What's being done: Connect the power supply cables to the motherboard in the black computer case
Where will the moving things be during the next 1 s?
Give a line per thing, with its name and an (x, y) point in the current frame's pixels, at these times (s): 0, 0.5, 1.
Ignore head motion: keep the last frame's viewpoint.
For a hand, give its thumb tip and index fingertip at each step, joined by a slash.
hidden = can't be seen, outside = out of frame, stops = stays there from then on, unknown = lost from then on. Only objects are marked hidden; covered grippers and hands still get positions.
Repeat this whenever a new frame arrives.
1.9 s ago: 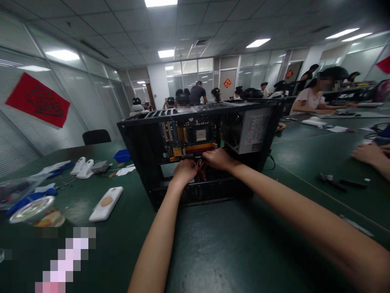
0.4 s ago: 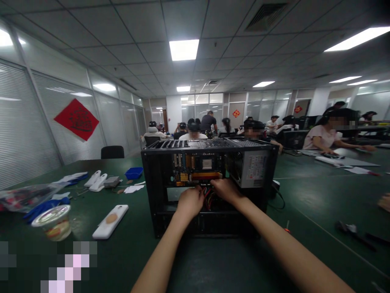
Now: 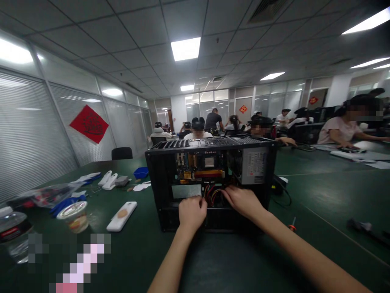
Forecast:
left hand: (202, 198)/(201, 206) (206, 216)/(204, 205) (215, 226)/(202, 203)
right hand: (224, 192)/(227, 194) (244, 212)/(241, 204) (252, 211)/(249, 206)

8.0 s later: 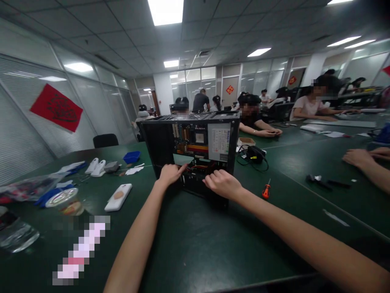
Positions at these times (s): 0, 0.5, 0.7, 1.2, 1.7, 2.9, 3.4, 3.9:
multicolored power supply cable bundle: (198, 167) (198, 167) (198, 167) (198, 167) (198, 167) (196, 167) (192, 157) (195, 165)
left hand: (185, 167)/(179, 170) (195, 177)/(184, 174) (195, 177)/(185, 176) (198, 178)/(186, 176) (197, 177)/(185, 175) (193, 178)/(181, 165) (191, 161)/(193, 150) (190, 163)/(193, 149)
right hand: (205, 180)/(212, 182) (216, 173)/(223, 176) (215, 173)/(220, 176) (217, 172)/(223, 176) (218, 172)/(222, 176) (188, 173)/(192, 176) (195, 156)/(201, 163) (192, 162)/(193, 167)

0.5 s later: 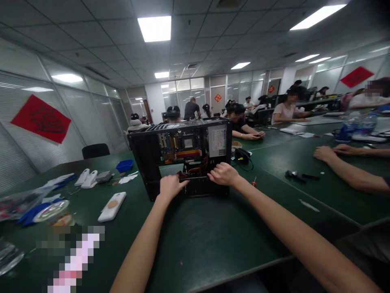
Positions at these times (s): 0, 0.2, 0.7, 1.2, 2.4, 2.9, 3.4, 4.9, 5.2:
multicolored power supply cable bundle: (193, 171) (193, 171) (193, 171) (193, 171) (189, 171) (185, 162) (187, 169) (188, 164) (187, 169)
left hand: (188, 181)/(178, 179) (188, 181)/(179, 181) (191, 182)/(180, 181) (190, 181)/(179, 180) (187, 182)/(175, 170) (183, 166)/(186, 156) (183, 168)/(186, 155) (181, 160)/(181, 154) (179, 162)/(183, 159)
right hand: (208, 176)/(214, 178) (206, 176)/(212, 179) (209, 176)/(214, 179) (209, 175)/(213, 179) (181, 177)/(186, 180) (186, 160)/(192, 167) (185, 167)/(186, 171) (187, 150)/(181, 149) (188, 163)/(180, 157)

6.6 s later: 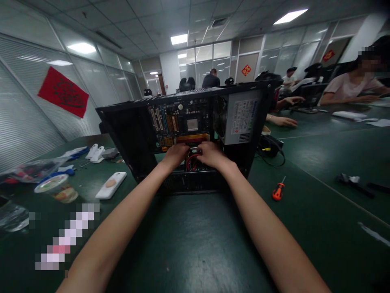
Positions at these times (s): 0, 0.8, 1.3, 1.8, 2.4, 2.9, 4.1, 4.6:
left hand: (188, 152)/(189, 152) (192, 153)/(189, 157) (191, 155)/(190, 159) (191, 154)/(190, 157) (190, 149)/(188, 153) (190, 149)/(188, 152) (185, 151)/(184, 156) (174, 153)/(175, 160)
right hand: (198, 156)/(198, 154) (201, 155)/(198, 152) (197, 151)/(195, 149) (198, 150)/(198, 147) (201, 151)/(200, 148) (202, 149)/(202, 152) (205, 164)/(217, 170) (215, 172)/(225, 174)

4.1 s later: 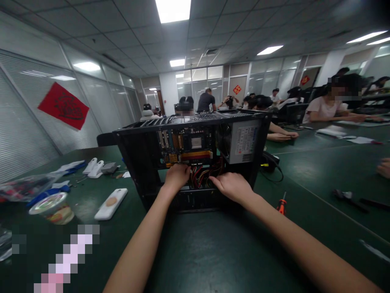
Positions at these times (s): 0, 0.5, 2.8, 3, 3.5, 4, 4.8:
black computer case: (194, 163) (194, 163) (127, 175) (128, 176) (133, 177) (193, 164) (200, 159)
left hand: (190, 167)/(188, 171) (179, 169)/(179, 176) unknown
right hand: (210, 180)/(221, 186) (221, 188)/(230, 191) (94, 249)/(97, 256) (96, 248)/(98, 254) (112, 252)/(119, 254) (195, 229)/(201, 221) (201, 192)/(210, 195)

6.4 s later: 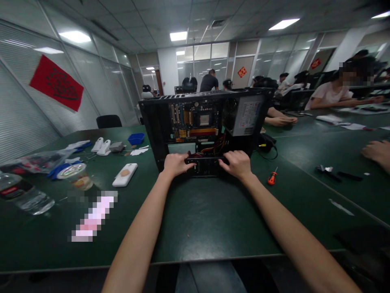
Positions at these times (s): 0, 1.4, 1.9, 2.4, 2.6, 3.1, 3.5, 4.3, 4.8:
multicolored power supply cable bundle: (208, 150) (196, 147) (196, 138) (208, 129) (206, 129) (210, 133) (215, 134) (203, 141) (204, 146)
left hand: (195, 165)/(188, 160) (194, 162)/(187, 161) (195, 151)/(184, 140) (201, 134)/(198, 128) (195, 134)/(192, 124) (199, 137)/(200, 123) (202, 137)/(204, 122) (195, 135)/(196, 132) (192, 145)/(193, 143)
right hand: (221, 160)/(226, 160) (190, 153)/(194, 155) (195, 134)/(194, 140) (199, 124)/(204, 134) (200, 120)/(203, 132) (202, 124)/(203, 137) (207, 124)/(211, 138) (205, 134)/(197, 130) (213, 143)/(211, 142)

